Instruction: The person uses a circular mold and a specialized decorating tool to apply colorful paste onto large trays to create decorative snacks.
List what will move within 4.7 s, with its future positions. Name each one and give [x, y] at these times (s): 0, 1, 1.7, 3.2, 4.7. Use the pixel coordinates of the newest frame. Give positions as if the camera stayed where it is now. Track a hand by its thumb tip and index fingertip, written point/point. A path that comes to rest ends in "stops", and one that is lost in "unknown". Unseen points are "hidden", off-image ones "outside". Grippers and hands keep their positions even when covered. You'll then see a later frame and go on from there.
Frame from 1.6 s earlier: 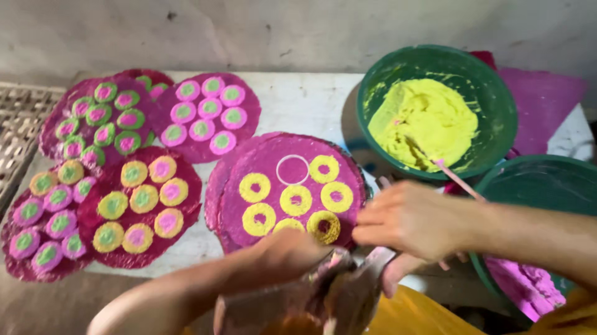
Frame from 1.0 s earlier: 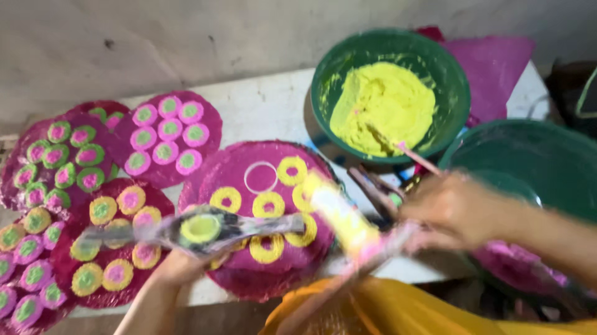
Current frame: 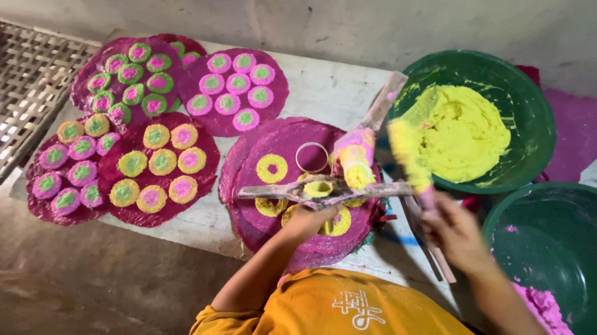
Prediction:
wooden press with brass nozzle, yellow paste: [331, 184] [307, 195] [302, 177] [298, 168] [338, 213]
wooden spatula with yellow paste: [422, 186] [390, 196] [328, 185] [325, 174] [439, 152]
left hand: [336, 206]/[336, 197] [310, 224]/[314, 211] [304, 186]/[298, 151] [305, 171]/[299, 144] [337, 243]/[344, 222]
right hand: [430, 214]/[425, 196] [409, 209]/[403, 187] [353, 196]/[347, 187] [347, 192]/[336, 173] [352, 248]/[348, 199]

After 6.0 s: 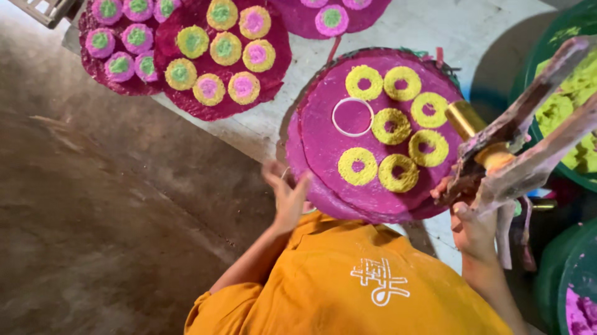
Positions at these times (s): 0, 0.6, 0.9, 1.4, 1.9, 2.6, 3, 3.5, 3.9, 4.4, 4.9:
wooden press with brass nozzle, yellow paste: [504, 154] [529, 198] [546, 226] [559, 215] [400, 167] [372, 139] [383, 129] [381, 144] [491, 166] [508, 200] [441, 175]
white plastic ring mold: [353, 116] [353, 116] [353, 116] [353, 116] [353, 116] [353, 116] [353, 116] [353, 116] [351, 155] [338, 185] [343, 191]
round tray lined with purple sheets: [378, 135] [398, 139] [399, 156] [402, 167] [398, 164] stops
left hand: [311, 175]/[276, 156] [332, 143]/[337, 132] [325, 178]/[332, 167] [327, 178]/[320, 155] [305, 75]/[378, 62] [305, 81]/[319, 91] [317, 70]/[330, 80] [328, 90]/[349, 95] [364, 181]/[355, 125] [340, 212]/[336, 157] [346, 176]/[348, 121]
right hand: [457, 208]/[460, 181] [456, 228]/[467, 215] [474, 238]/[502, 222] [486, 233]/[510, 209] [448, 185]/[416, 199] [402, 156]/[413, 194] [405, 150]/[417, 167] [423, 167]/[434, 194] [520, 213]/[474, 204] [533, 254]/[468, 233] [475, 216]/[429, 206]

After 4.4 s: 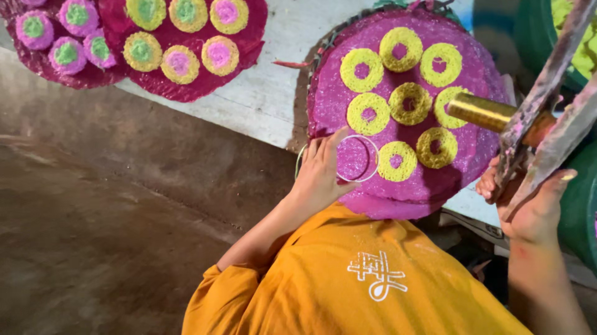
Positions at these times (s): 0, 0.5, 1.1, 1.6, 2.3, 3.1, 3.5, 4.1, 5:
wooden press with brass nozzle, yellow paste: [541, 130] [461, 120] [371, 131] [375, 120] [409, 124] [503, 139] [513, 138] [558, 113] [478, 13]
wooden press with brass nozzle, pink paste: [534, 130] [534, 130] [534, 130] [534, 130] [534, 130] [534, 130] [534, 130] [534, 130] [596, 133]
white plastic ring mold: [356, 158] [359, 162] [359, 162] [359, 162] [359, 162] [359, 162] [359, 162] [321, 133] [302, 126]
left hand: [357, 184]/[342, 126] [362, 146]/[350, 82] [254, 97]/[290, 103] [274, 87]/[299, 96] [310, 102]/[340, 98] [337, 173]/[337, 168] [335, 168]/[343, 153] [329, 149]/[281, 110] [292, 131]/[276, 108]
right hand: [580, 182]/[498, 174] [512, 157]/[452, 156] [409, 127]/[434, 156] [413, 121]/[423, 133] [467, 124]/[474, 146] [538, 188]/[484, 171] [539, 190]/[488, 182] [557, 161]/[509, 160] [535, 99]/[576, 73]

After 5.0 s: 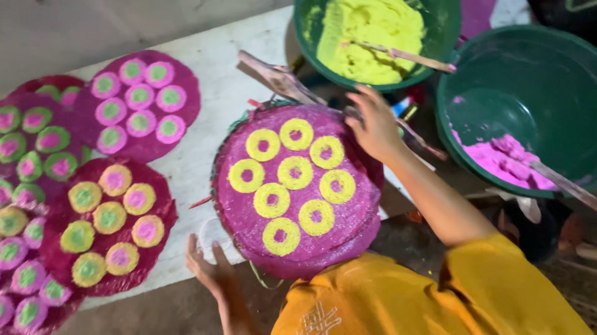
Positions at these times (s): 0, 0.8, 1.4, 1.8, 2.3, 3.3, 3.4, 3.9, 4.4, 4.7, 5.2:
wooden press with brass nozzle, pink paste: [399, 121] [240, 215] [188, 253] [170, 264] [188, 231] [213, 194] [202, 208] [201, 194] [204, 182] [228, 165] outside
left hand: [215, 244]/[193, 236] [199, 190]/[227, 154] [180, 211]/[207, 208] [163, 213]/[199, 205] [189, 176]/[214, 176] [242, 183]/[239, 172] [206, 155]/[216, 153] [190, 141]/[203, 154] [211, 156]/[226, 149] [243, 183]/[231, 162] [362, 321]/[379, 296]
right hand: [353, 124]/[357, 100] [361, 203]/[339, 200] [303, 201]/[327, 214] [299, 196]/[321, 217] [298, 174]/[322, 186] [302, 145]/[319, 172] [294, 149]/[315, 175] [272, 156]/[291, 166] [277, 144]/[292, 159] [291, 136]/[300, 152] [429, 323]/[399, 265]

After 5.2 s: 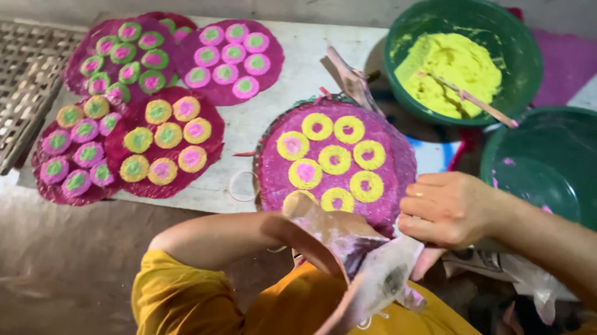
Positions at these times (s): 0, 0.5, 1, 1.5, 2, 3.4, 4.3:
wooden press with brass nozzle, pink paste: [368, 270] [400, 237] [486, 232] [493, 235] [450, 168] [454, 176] [334, 151]
wooden spatula with pink paste: hidden outside outside outside [559, 286] [588, 200] [464, 162]
left hand: [354, 258]/[377, 244] [366, 245]/[386, 236] [447, 256]/[453, 254] [465, 259]/[476, 252] [454, 195]/[451, 192] [447, 190]/[458, 148] [363, 149]/[346, 121]
right hand: [413, 274]/[405, 221] [540, 332]/[531, 303] [584, 247]/outside outside [535, 261]/[546, 264] [558, 215]/[550, 207] [474, 179]/[457, 158]

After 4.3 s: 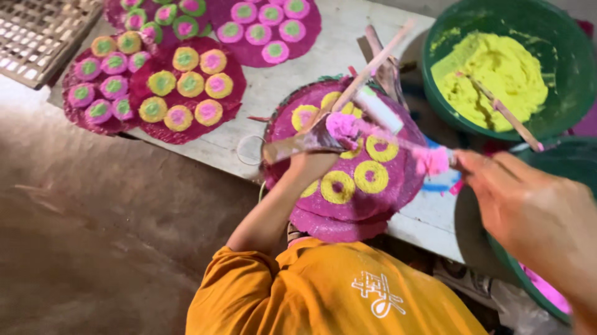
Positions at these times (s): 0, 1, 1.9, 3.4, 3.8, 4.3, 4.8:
wooden press with brass nozzle, pink paste: [334, 130] [334, 142] [327, 163] [435, 195] [345, 199] [339, 182] [373, 152]
wooden spatula with pink paste: [452, 158] [404, 155] [412, 189] [554, 277] stops
left hand: [363, 133]/[352, 102] [334, 145]/[322, 103] [333, 166]/[332, 140] [403, 221]/[420, 210] [357, 218]/[360, 201] [348, 211]/[352, 194] [278, 97]/[333, 66]
right hand: [463, 181]/[451, 156] [394, 160]/[392, 149] [423, 202]/[409, 187] [519, 178]/[532, 115] [391, 220]/[389, 185] [359, 192]/[355, 148] [429, 162]/[394, 190]

